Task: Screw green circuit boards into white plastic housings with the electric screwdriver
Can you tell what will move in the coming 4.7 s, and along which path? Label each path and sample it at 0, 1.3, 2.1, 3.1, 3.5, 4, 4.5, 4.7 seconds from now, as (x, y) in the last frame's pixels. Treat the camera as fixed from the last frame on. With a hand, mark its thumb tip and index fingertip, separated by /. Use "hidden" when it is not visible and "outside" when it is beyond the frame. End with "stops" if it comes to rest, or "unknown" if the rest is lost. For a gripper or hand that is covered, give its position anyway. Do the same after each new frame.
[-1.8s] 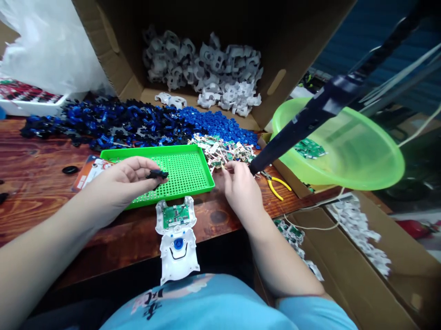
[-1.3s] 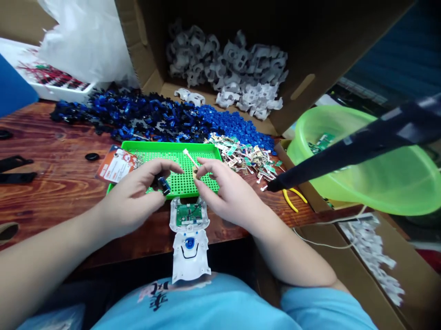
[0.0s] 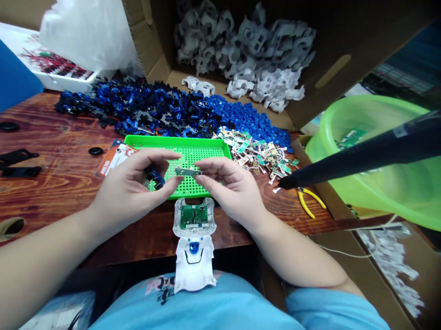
small green circuit board with wire: (187, 171) (193, 169) (199, 156) (187, 172) (188, 174) stops
black and blue plastic bracket: (156, 178) (161, 174) (183, 172) (186, 180) (186, 183) stops
left hand: (178, 177)/(182, 162) (184, 181)/(183, 168) (180, 172)/(184, 162) (189, 182)/(186, 171) (187, 181)/(185, 171) (186, 180)/(186, 173) (187, 183)/(187, 173) (187, 180)/(187, 173)
right hand: (194, 179)/(195, 166) (197, 175)/(200, 172) (206, 165)/(208, 153) (198, 180)/(193, 170) (198, 182)/(193, 174) (195, 186)/(192, 178) stops

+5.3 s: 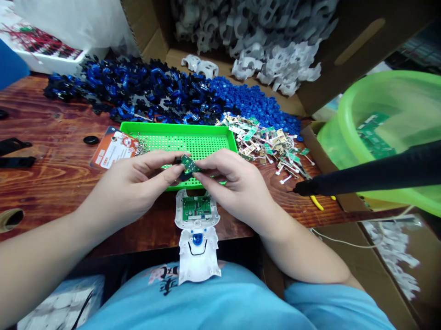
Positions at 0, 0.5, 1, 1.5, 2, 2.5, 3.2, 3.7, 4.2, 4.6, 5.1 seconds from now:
white plastic housing with circuit board: (198, 235) (198, 235) (198, 235) (198, 235) (198, 235) (198, 235) (198, 235) (198, 235) (198, 235) (198, 244) (201, 258)
small green circuit board with wire: (188, 164) (187, 163) (186, 162) (184, 161) (183, 159) (186, 158) (182, 157) (191, 149) (198, 195) (204, 218) (210, 216)
black and blue plastic bracket: (185, 173) (183, 173) (181, 172) (182, 171) (181, 170) (184, 170) (181, 168) (190, 161) (199, 208) (204, 229) (208, 228)
left hand: (189, 168)/(190, 158) (188, 165)/(191, 157) (185, 167)/(188, 154) (185, 163)/(180, 155) (182, 161)/(177, 153) (187, 162)/(182, 151) (183, 156)/(182, 144) (186, 157)/(179, 138) (164, 300)/(179, 270) (193, 271)/(189, 218) (199, 269)/(194, 217)
right hand: (198, 176)/(193, 172) (195, 173)/(190, 171) (197, 174)/(190, 168) (194, 174)/(188, 162) (194, 173)/(186, 160) (195, 170)/(186, 157) (182, 177)/(184, 158) (195, 171)/(196, 151) (208, 217)/(203, 191) (209, 240)/(206, 214) (212, 241)/(215, 214)

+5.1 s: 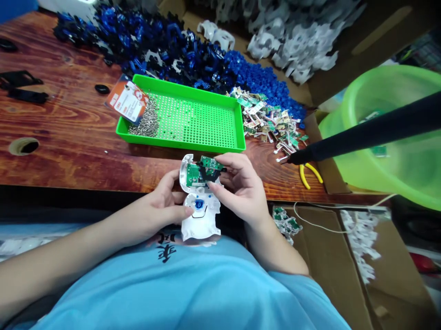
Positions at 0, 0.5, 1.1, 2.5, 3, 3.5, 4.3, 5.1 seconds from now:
dark blue electric screwdriver: (382, 128) (382, 128) (382, 128) (382, 128) (396, 0) outside hidden hidden
white plastic housing with circuit board: (200, 198) (197, 185) (192, 183) (196, 170) (201, 184) stops
small green circuit board with wire: (212, 164) (204, 196) (188, 194) (194, 179) (199, 192) stops
black and blue plastic bracket: (209, 174) (201, 208) (195, 204) (199, 190) (206, 198) stops
left hand: (198, 205)/(195, 173) (193, 200)/(190, 156) (199, 196)/(199, 167) (208, 181)/(204, 171) (215, 195)/(212, 185) stops
right hand: (210, 187)/(217, 161) (214, 219)/(209, 190) (202, 214)/(195, 192) (371, 129)/(377, 101) (346, 16)/(315, 38) outside/(196, 18) unknown

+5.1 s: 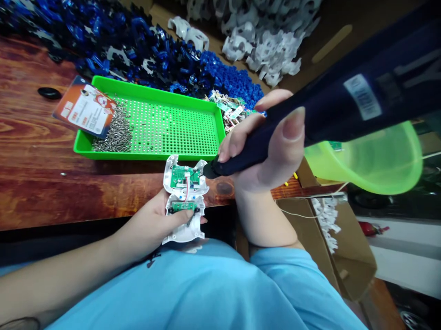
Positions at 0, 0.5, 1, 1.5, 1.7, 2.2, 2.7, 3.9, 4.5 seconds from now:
dark blue electric screwdriver: hidden (320, 113) outside outside outside outside hidden hidden outside
left hand: (201, 209)/(197, 197) (201, 210)/(196, 195) (201, 211)/(199, 196) (199, 212)/(199, 193) (199, 212)/(199, 194) (199, 212)/(197, 196) (202, 210)/(200, 191) (201, 212)/(200, 192) (196, 218)/(199, 191)
right hand: (292, 103)/(262, 111) (262, 121)/(246, 125) outside/(202, 6) outside/(166, 9) outside/(167, 10) outside unknown

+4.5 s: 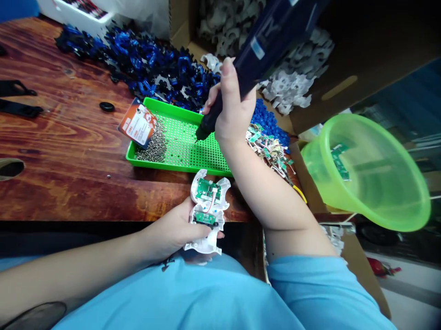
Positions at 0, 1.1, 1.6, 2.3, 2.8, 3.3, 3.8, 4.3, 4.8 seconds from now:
dark blue electric screwdriver: (256, 55) hidden (369, 243) (298, 72) (252, 66) (265, 65) (336, 131) (323, 139) (330, 146)
left hand: (220, 231)/(220, 205) (223, 232)/(223, 214) (223, 232)/(226, 209) (220, 229)/(220, 208) stops

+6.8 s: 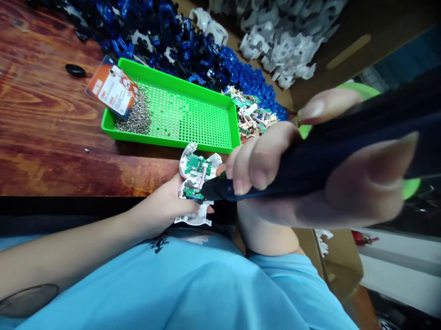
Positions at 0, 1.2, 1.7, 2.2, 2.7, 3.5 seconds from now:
dark blue electric screwdriver: hidden (353, 88) (232, 2) outside hidden hidden

